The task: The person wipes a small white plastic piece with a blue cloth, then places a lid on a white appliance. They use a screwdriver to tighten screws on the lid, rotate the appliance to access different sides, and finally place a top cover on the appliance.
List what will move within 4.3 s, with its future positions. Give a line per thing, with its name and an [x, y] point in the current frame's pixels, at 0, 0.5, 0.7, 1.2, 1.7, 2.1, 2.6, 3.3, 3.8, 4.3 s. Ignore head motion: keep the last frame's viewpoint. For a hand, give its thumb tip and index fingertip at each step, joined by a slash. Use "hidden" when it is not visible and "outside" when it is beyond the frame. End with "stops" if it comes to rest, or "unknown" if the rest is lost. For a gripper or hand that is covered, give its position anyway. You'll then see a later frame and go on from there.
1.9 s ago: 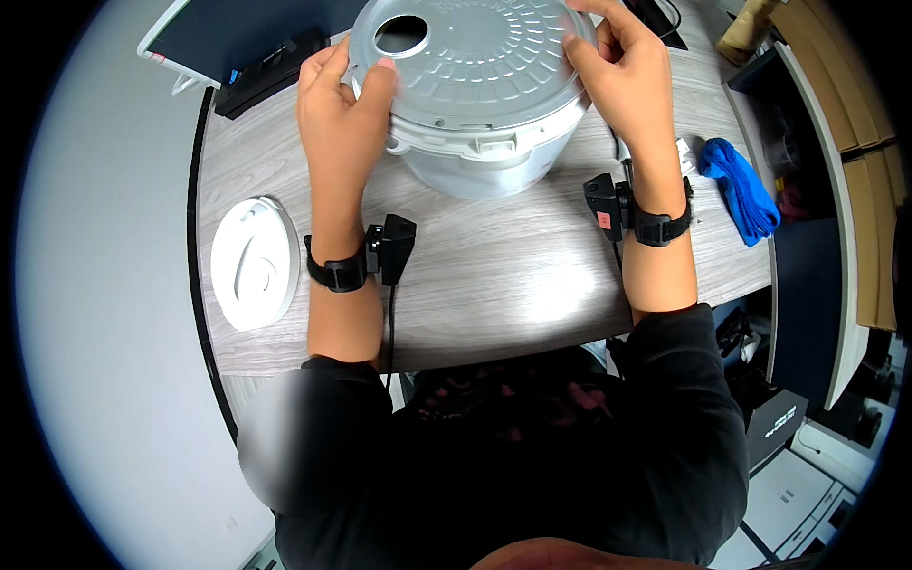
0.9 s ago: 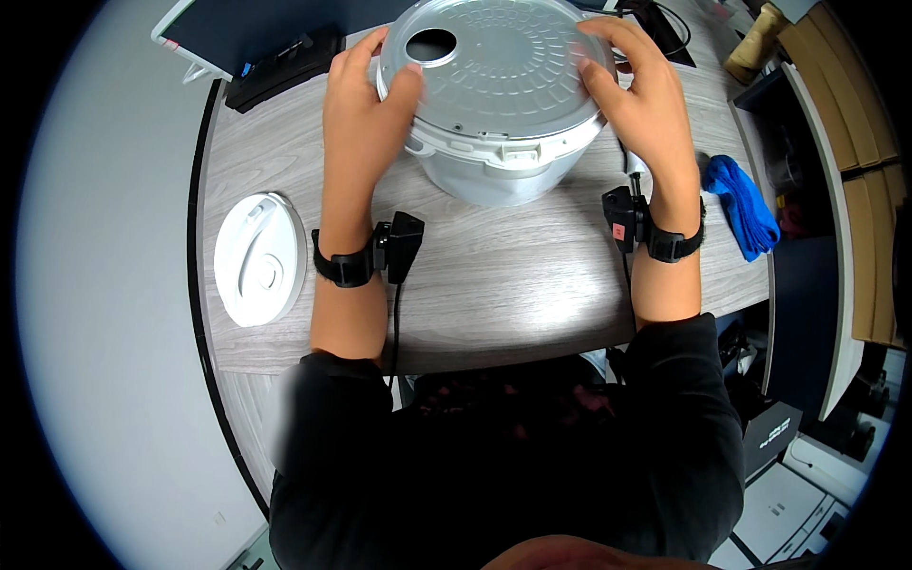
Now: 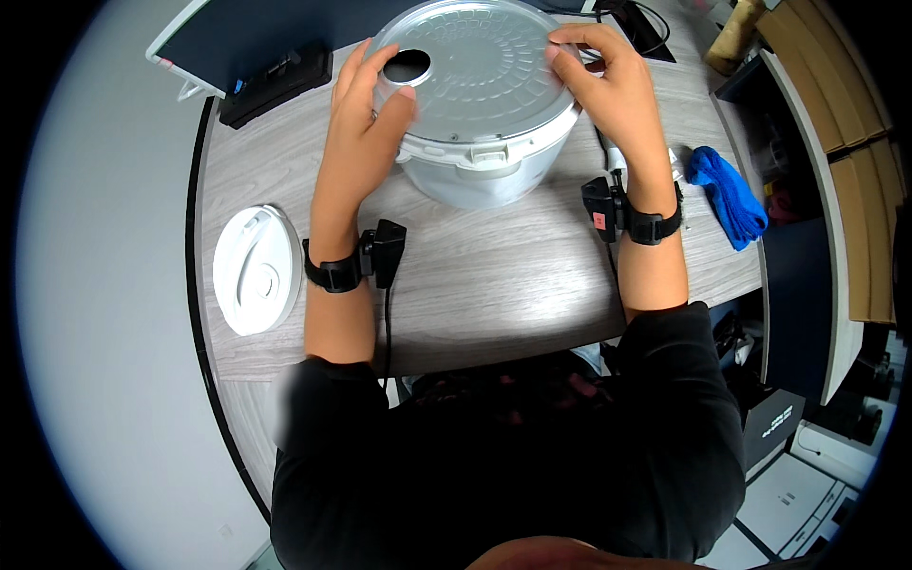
gray-handled screwdriver: [614, 157] [614, 157] [614, 157] [610, 155] [744, 229] [738, 266] [730, 248] [666, 164] [651, 164] [524, 86]
small silver screw: hidden hidden hidden hidden [676, 273] [660, 266] [653, 252] [555, 210] [544, 212] [465, 134]
left hand: [408, 91]/[397, 48] [391, 74]/[374, 31] [374, 71]/[348, 26] [566, 225]/[573, 224] [647, 259]/[653, 248] [652, 270]/[655, 257] [645, 248]/[647, 246] [545, 212]/[553, 184] [543, 209]/[549, 187] [459, 125]/[451, 92]
right hand: [551, 55]/[556, 37] [575, 50]/[578, 20] [604, 93]/[620, 70] [594, 138]/[614, 116] [755, 201]/[757, 203] [752, 249]/[757, 245] [749, 224]/[751, 218] [692, 78]/[683, 63] [666, 71]/[646, 46] outside

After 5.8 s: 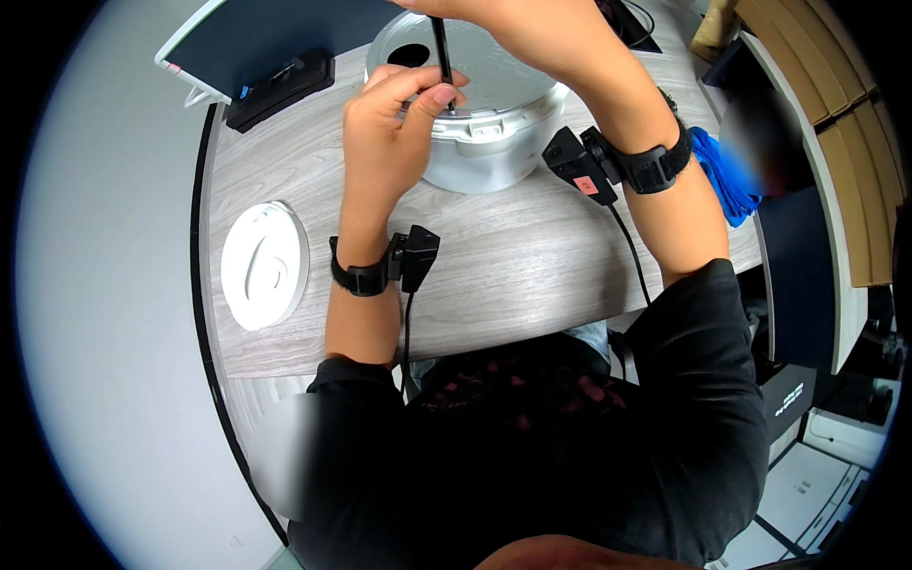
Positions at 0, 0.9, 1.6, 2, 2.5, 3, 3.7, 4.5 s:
white rice cooker: [477, 114] [477, 114] [477, 114] [477, 114] [477, 114] [477, 114] [480, 103] [482, 96]
gray-handled screwdriver: [439, 28] outside outside outside [436, 0] [411, 20] [522, 72] [662, 115]
left hand: [454, 87]/[455, 79] [462, 89]/[463, 82] [459, 90]/[456, 75] [453, 90]/[463, 84] [457, 89]/[462, 88] [452, 121]/[438, 47] [466, 149]/[450, 72] [563, 153]/[564, 134]
right hand: outside [388, 30]/outside [379, 28]/outside [411, 11]/outside [405, 16]/outside outside [498, 86]/[494, 81] [652, 100]/[649, 94]

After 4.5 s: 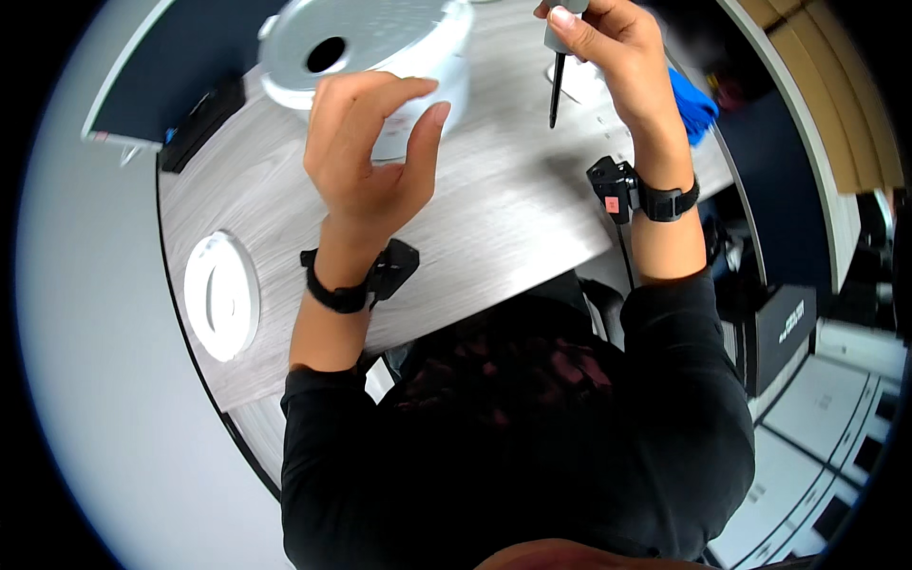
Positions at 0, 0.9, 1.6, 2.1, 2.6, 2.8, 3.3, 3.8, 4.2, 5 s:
gray-handled screwdriver: [563, 36] [687, 142] [533, 55] [485, 43] [423, 33] [419, 32] [345, 13] [305, 1] [305, 7] [298, 6]
small silver screw: hidden [626, 185] [471, 142] [417, 141] [410, 141] [407, 142] [378, 121] [346, 76] [350, 79] [335, 79]
left hand: [447, 107]/[434, 86] [620, 187]/[622, 179] [467, 146]/[470, 135] [418, 147]/[414, 123] [414, 143]/[410, 121] [409, 144]/[405, 118] [376, 121]/[370, 93] [345, 78]/[334, 49] [346, 78]/[341, 51] [345, 60]/[344, 45]
right hand: [545, 22]/[542, 17] [686, 128]/[689, 126] [531, 20]/[523, 20] unknown

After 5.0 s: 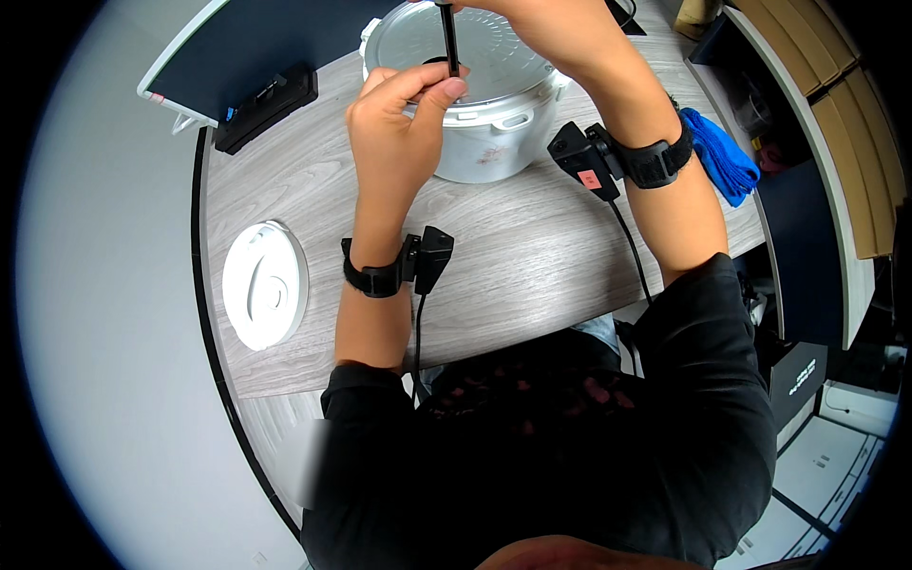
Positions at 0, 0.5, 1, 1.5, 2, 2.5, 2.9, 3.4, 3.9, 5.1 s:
round metal lid with a hole: [470, 48] [470, 48] [470, 48] [470, 48] [457, 45] [451, 45] [460, 41] [471, 65] stops
gray-handled screwdriver: [447, 20] [448, 45] [444, 34] [449, 39] [500, 50] [521, 69] [543, 69] [679, 129] [727, 183] [586, 107]
small silver screw: hidden hidden hidden hidden hidden hidden hidden [685, 212] [672, 225] [541, 184]
left hand: [457, 81]/[457, 66] [461, 80]/[457, 72] [454, 76]/[469, 79] [446, 77]/[461, 70] [408, 117]/[406, 62] [466, 131]/[446, 85] [519, 124]/[503, 73] [590, 195]/[598, 177] [660, 229]/[667, 217] [517, 188]/[522, 178]
right hand: outside [381, 4]/outside outside outside [463, 28]/[471, 21] [488, 81]/[489, 58] [514, 74]/[512, 61] [675, 103]/[677, 90] [721, 165]/[726, 161] [578, 62]/[571, 44]

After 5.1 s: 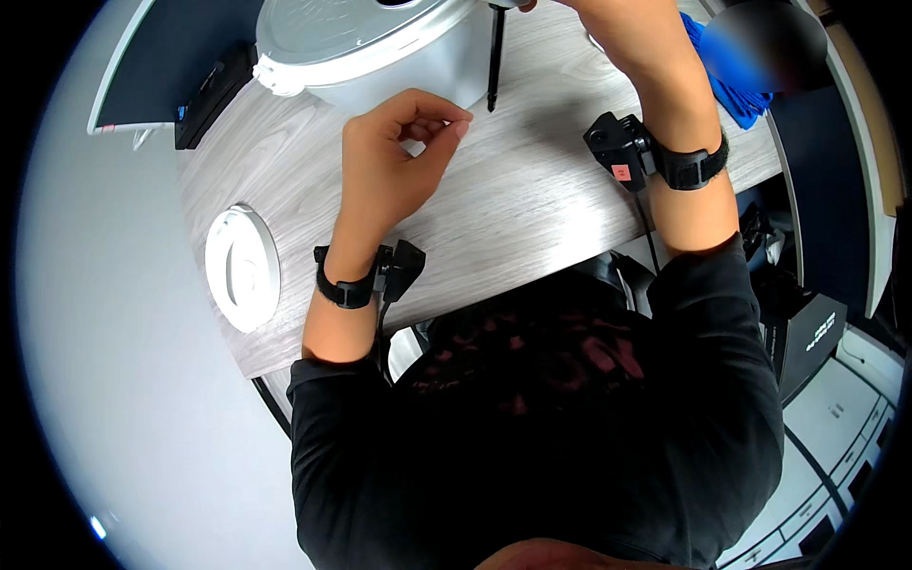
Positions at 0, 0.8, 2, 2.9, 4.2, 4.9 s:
gray-handled screwdriver: [500, 11] [421, 6] outside outside [315, 13] [328, 32]
small silver screw: [470, 120] [431, 121] [351, 39] hidden hidden hidden
left hand: [459, 124]/[462, 112] [436, 121]/[437, 96] [358, 35]/[347, 7] [373, 22]/[351, 7] [359, 16]/outside [356, 17]/outside

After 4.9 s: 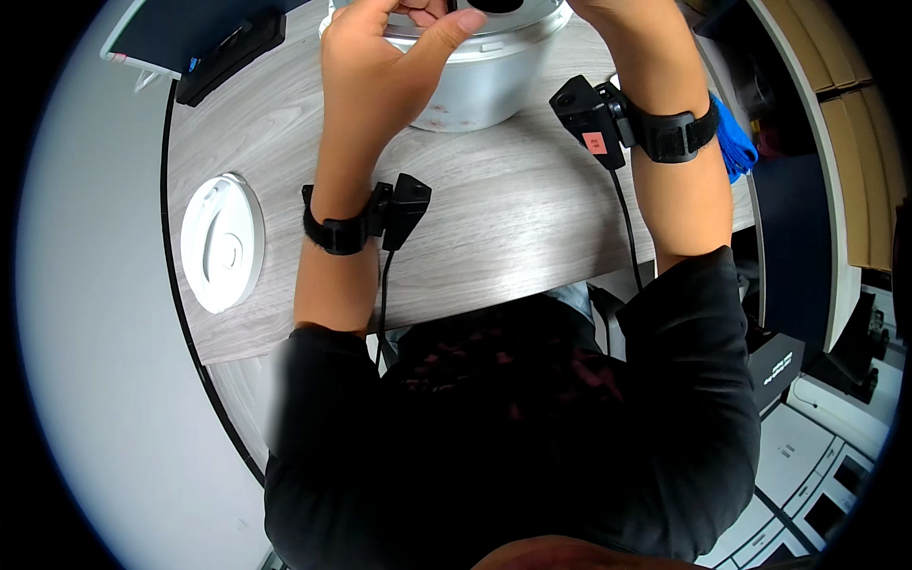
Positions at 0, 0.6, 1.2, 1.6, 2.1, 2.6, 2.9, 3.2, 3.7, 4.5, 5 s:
white rice cooker: [459, 54] [459, 54] [459, 54] [459, 54] [461, 44] [469, 49] [479, 56] [471, 53] [473, 61] [450, 42] [450, 42]
round metal lid with a hole: [492, 20] [492, 20] [492, 20] [492, 20] outside [467, 2] [478, 11] [473, 11] [472, 18] outside outside
gray-handled screwdriver: [452, 6] outside outside [478, 19] [600, 88] [601, 65] [627, 87] [608, 99] [612, 99] [716, 192] [693, 193]
left hand: [452, 5]/outside [471, 10]/outside [464, 10]/[456, 7] [458, 35]/[449, 3] [386, 63]/[339, 3] [427, 138]/[389, 45] [389, 104]/[365, 21] [411, 89]/[360, 2] [413, 103]/[366, 3] [518, 224]/[519, 185] [638, 170]/[643, 155]
right hand: outside outside outside outside [598, 72]/[580, 44] [606, 43]/[579, 51] [634, 63]/[604, 56] [616, 79]/[582, 75] [617, 71]/[592, 48] [728, 175]/[705, 174] [700, 177]/[681, 182]

